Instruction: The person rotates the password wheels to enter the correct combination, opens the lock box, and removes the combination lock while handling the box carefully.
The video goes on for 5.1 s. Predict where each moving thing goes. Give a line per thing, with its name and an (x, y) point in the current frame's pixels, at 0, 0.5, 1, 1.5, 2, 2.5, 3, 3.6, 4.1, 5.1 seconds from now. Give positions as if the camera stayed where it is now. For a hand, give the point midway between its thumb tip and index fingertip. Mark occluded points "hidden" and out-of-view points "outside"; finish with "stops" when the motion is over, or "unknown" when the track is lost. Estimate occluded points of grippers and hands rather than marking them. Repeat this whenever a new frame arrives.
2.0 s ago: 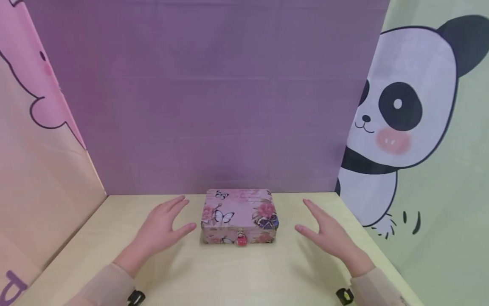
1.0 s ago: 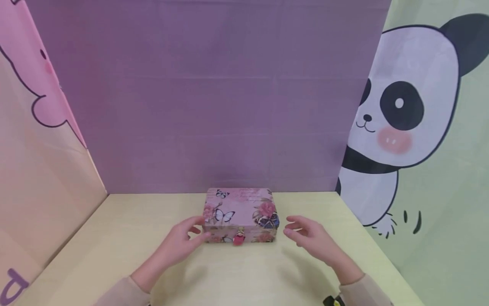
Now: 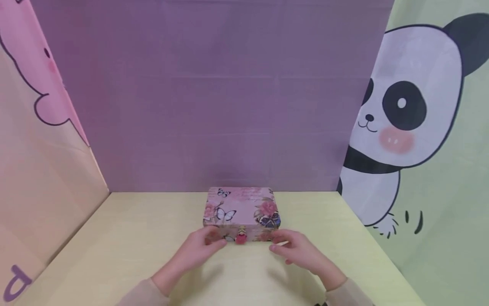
left hand: (226, 236) (230, 238) (233, 239) (233, 241) (235, 242) (237, 243) (237, 244) (239, 245) stops
right hand: (271, 241) (263, 242) (259, 242) (254, 242) (249, 243) (248, 246) (248, 246) (247, 248) (247, 246) (249, 243)

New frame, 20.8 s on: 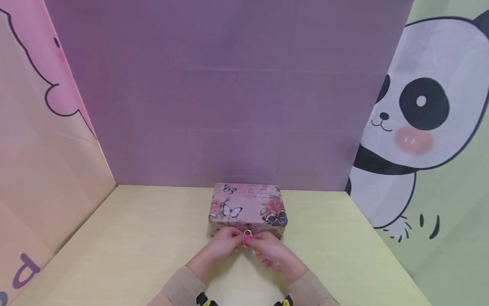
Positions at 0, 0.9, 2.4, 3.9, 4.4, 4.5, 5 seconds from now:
right hand: (247, 243) (256, 238) (248, 244) (256, 239) (260, 237) (259, 237) (249, 241)

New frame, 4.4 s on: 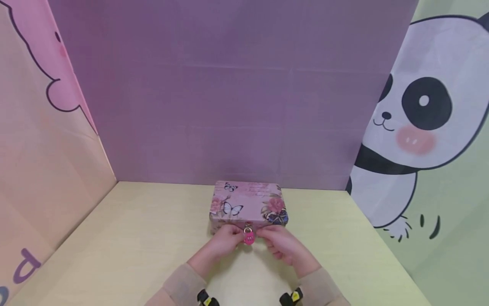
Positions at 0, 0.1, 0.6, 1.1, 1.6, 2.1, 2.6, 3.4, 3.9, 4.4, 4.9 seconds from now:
right hand: (261, 235) (259, 236) (249, 239) (248, 241) (248, 241) (248, 240) (248, 241) (259, 237) (262, 236) (251, 239) (249, 242)

